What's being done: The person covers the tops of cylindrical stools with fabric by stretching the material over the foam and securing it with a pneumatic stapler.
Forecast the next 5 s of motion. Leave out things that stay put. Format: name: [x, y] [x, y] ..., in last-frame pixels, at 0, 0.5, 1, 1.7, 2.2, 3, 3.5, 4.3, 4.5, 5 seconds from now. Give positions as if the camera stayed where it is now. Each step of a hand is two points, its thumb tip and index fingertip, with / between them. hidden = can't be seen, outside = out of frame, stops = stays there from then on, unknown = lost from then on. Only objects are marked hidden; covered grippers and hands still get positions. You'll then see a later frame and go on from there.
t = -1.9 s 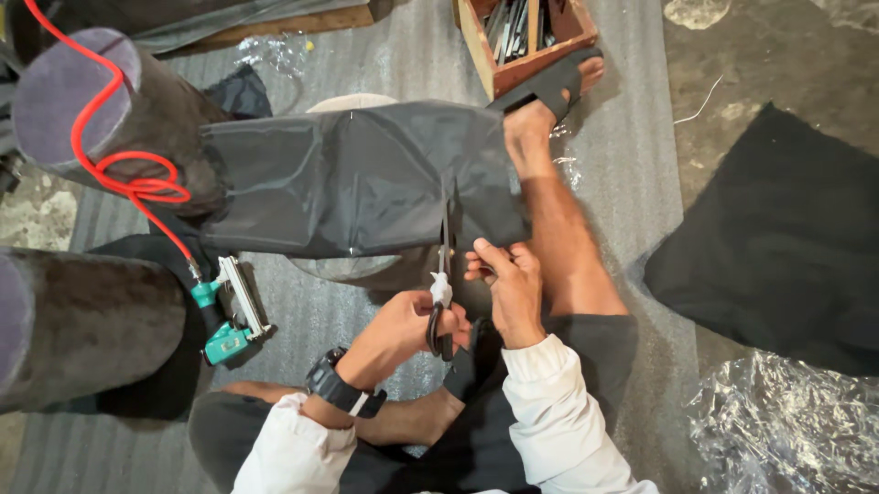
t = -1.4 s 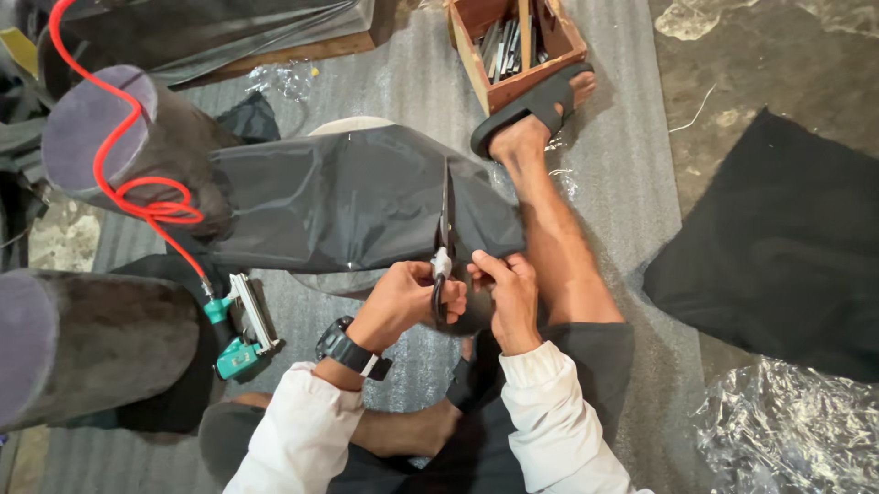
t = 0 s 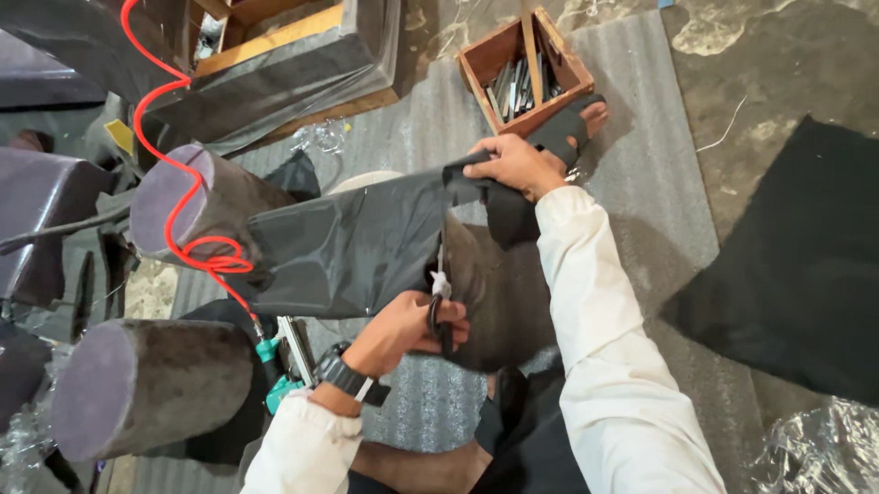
black-handled scissors: [441, 283] [453, 231] [417, 359] [398, 373] [421, 360] [330, 396] [319, 353] [300, 313] [305, 309] [343, 305]
dark gray fabric sheet: [354, 247] [351, 243] [360, 233] [386, 228] [421, 202] [343, 242] [349, 240] [347, 244] [338, 249] [374, 255]
wide dark fabric offcut: [511, 213] [506, 228] [600, 183] stops
left hand: [458, 305]/[460, 319] [473, 246]/[475, 260] [404, 401]/[401, 378] [381, 353]/[377, 333] [402, 388]/[398, 364] [338, 429]/[342, 412] [324, 379]/[328, 387] [310, 342]/[326, 337] [320, 340]/[332, 333] [353, 331]/[356, 333]
right hand: [470, 173]/[467, 166] [472, 175]/[476, 169] [611, 113]/[628, 91] [511, 210]/[502, 206] [501, 323]/[503, 316] [310, 329]/[285, 300] [321, 327]/[297, 303] [325, 322]/[303, 300] [315, 327]/[294, 303] [322, 212]/[320, 195]

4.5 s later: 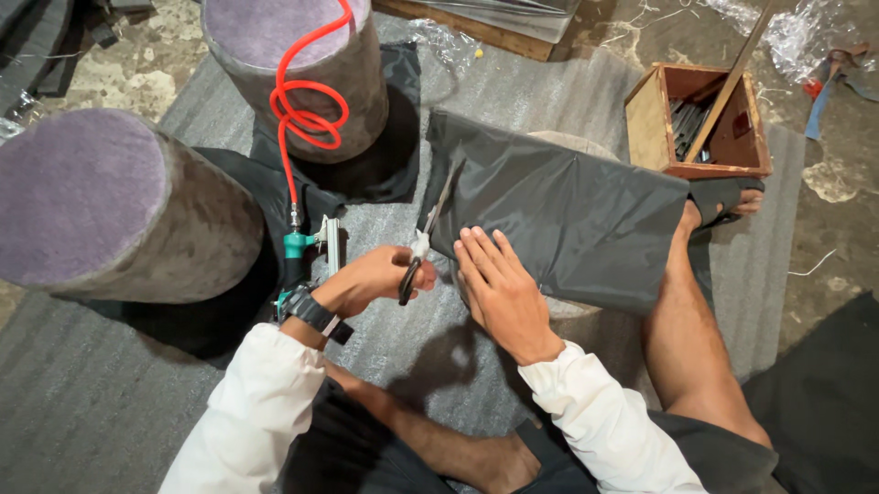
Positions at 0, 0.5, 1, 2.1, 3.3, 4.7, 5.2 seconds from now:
black-handled scissors: [420, 243] [436, 256] [421, 269] [388, 292] stops
dark gray fabric sheet: [563, 215] [521, 227] [518, 227] [574, 219] [497, 239] [497, 226] [500, 220]
narrow dark fabric strip: hidden [434, 177] [420, 167] [387, 216] stops
left hand: [431, 285]/[431, 281] [452, 289]/[441, 290] [450, 305]/[451, 299] [401, 320]/[400, 322] [412, 285]/[403, 292] [405, 303]/[420, 292] [419, 314]/[433, 292]
right hand: [460, 275]/[456, 240] [491, 153]/[488, 132] [510, 146]/[510, 121] [620, 114]/[625, 82] [567, 313]/[577, 292] [567, 333]/[555, 319] [579, 332]/[567, 311]

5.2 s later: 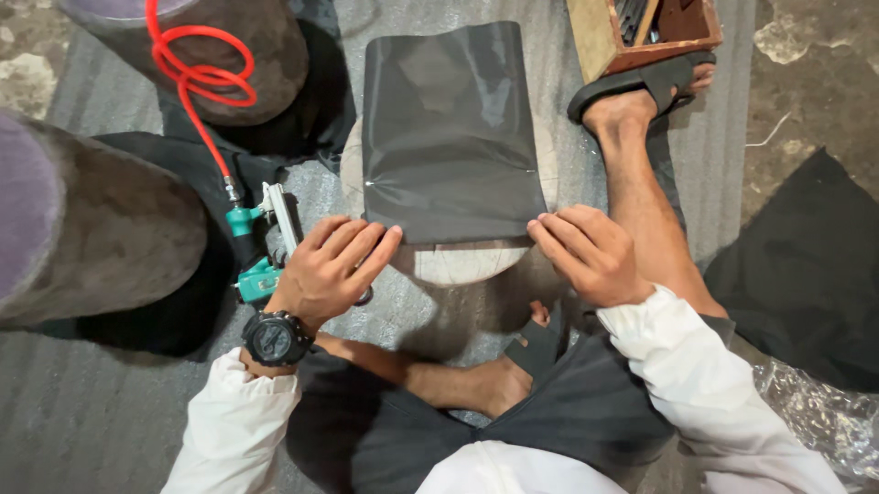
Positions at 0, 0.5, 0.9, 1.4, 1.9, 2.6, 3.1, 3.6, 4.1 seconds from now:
dark gray fabric sheet: [449, 137] [449, 132] [445, 135] [448, 136] [447, 133] [450, 128] [448, 133] [448, 134] [466, 128]
left hand: [385, 256]/[394, 231] [380, 256]/[398, 238] [417, 259]/[432, 237] [420, 276]/[433, 250] [426, 259]/[432, 230] [432, 262]/[441, 235] [414, 279]/[424, 257] [381, 281]/[397, 257] [236, 269]/[270, 245]
right hand: [551, 241]/[537, 222] [512, 262]/[496, 231] [494, 260]/[474, 234] [492, 272]/[476, 247] [489, 267]/[473, 233] [487, 261]/[472, 236] [489, 285]/[469, 248] [474, 281]/[458, 247] [501, 287]/[473, 247]

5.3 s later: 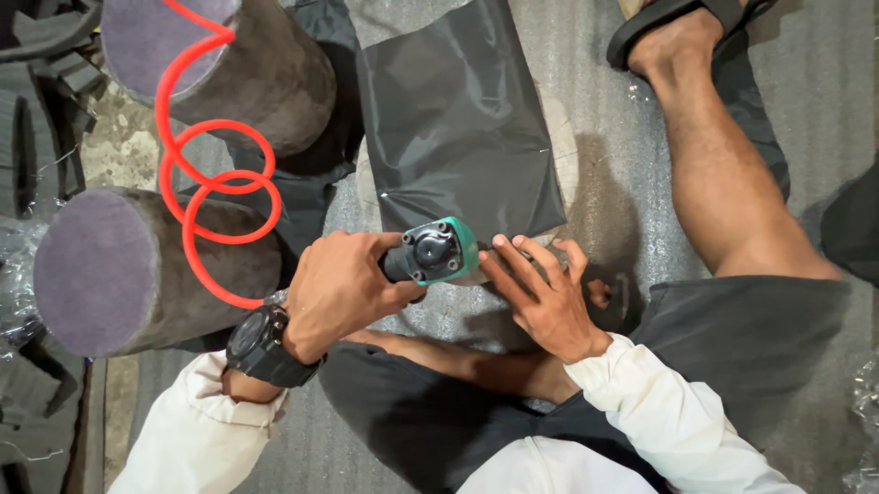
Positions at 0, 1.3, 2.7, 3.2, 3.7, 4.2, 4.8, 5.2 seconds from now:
teal pneumatic stapler: [429, 255] [172, 385] stops
dark gray fabric sheet: [456, 130] [471, 145] [487, 180] [468, 161] [470, 169] [475, 175] [485, 186] [482, 176]
gray cylindrical stool with pale round end: [470, 199] [496, 207] [402, 287] stops
left hand: [417, 288]/[412, 248] [528, 348]/[519, 298] [412, 243]/[397, 220] [389, 227]/[370, 207] [401, 226]/[390, 211] [402, 238]/[391, 219] [413, 245]/[417, 252] [402, 227]/[398, 212]
right hand: [516, 297]/[486, 256] [668, 44]/[592, 46] [609, 210]/[604, 143] [588, 188]/[597, 147] [611, 189]/[583, 169] [593, 211]/[608, 155] [602, 208]/[602, 203] [605, 178]/[615, 152]

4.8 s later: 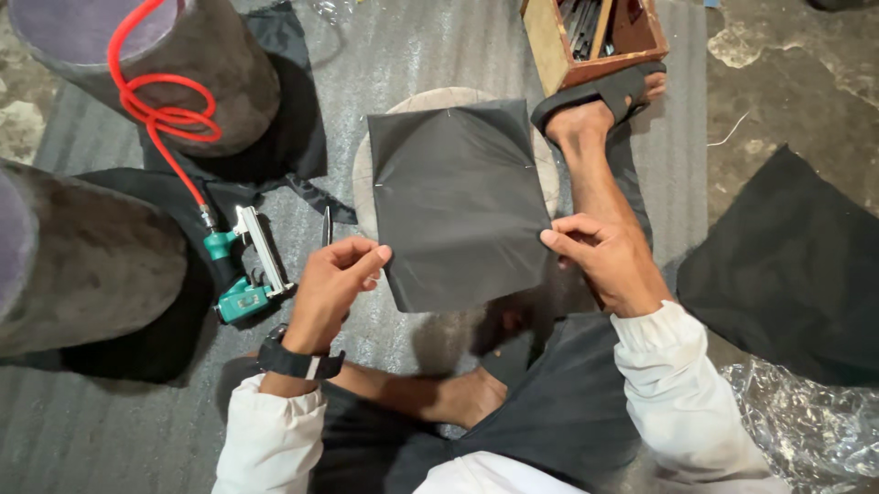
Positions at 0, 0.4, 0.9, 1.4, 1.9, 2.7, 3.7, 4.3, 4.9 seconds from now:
dark gray fabric sheet: [457, 206] [458, 195] [455, 179] [452, 190] [456, 185] [458, 179] [450, 182] [449, 184] [463, 174]
left hand: [387, 250]/[386, 258] [383, 230]/[380, 215] [365, 188]/[364, 174] [377, 252]/[389, 231] [387, 269]/[411, 243] [413, 265]/[430, 237] [430, 278]/[443, 245] [445, 267]/[454, 246] [452, 282]/[461, 247]
right hand: [549, 237]/[548, 234] [555, 212]/[563, 194] [556, 186]/[558, 172] [561, 247]/[542, 221] [561, 250]/[542, 229] [515, 255]/[500, 230] [502, 265]/[487, 242] [499, 277]/[486, 255] [513, 281]/[492, 244]

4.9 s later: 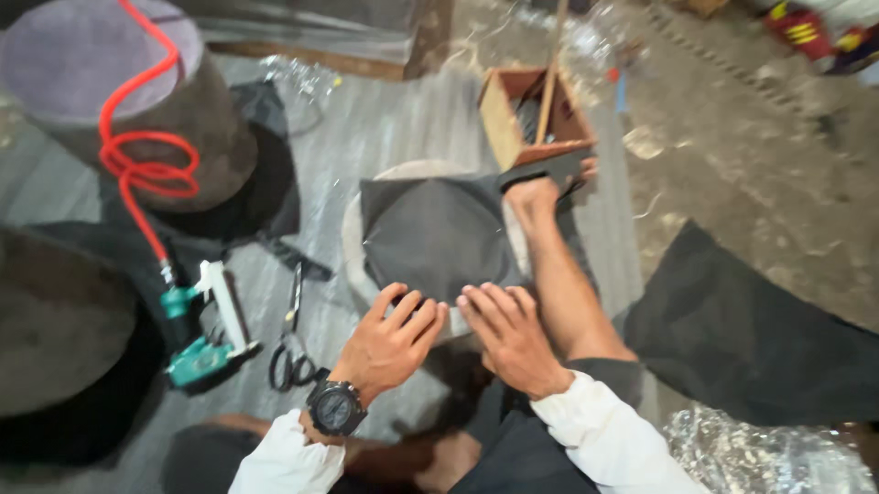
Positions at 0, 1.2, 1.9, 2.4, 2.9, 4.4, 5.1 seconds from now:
teal pneumatic stapler: [205, 329] [233, 333] [507, 262] [493, 283] [262, 361] [242, 332] [242, 332]
dark gray fabric sheet: [438, 236] [463, 245] [447, 235] [437, 239] [439, 239] [434, 252] [438, 252]
left hand: [427, 335]/[436, 302] [209, 344]/[244, 326] [469, 314]/[436, 287] [462, 326]/[434, 299] [236, 385]/[269, 356] [407, 331]/[414, 305] [410, 340]/[428, 323]
right hand: [482, 335]/[464, 300] [485, 339]/[481, 308] [474, 358]/[470, 314] [468, 363]/[466, 322] [547, 246]/[531, 239] [455, 336]/[447, 320] [466, 343]/[455, 332]

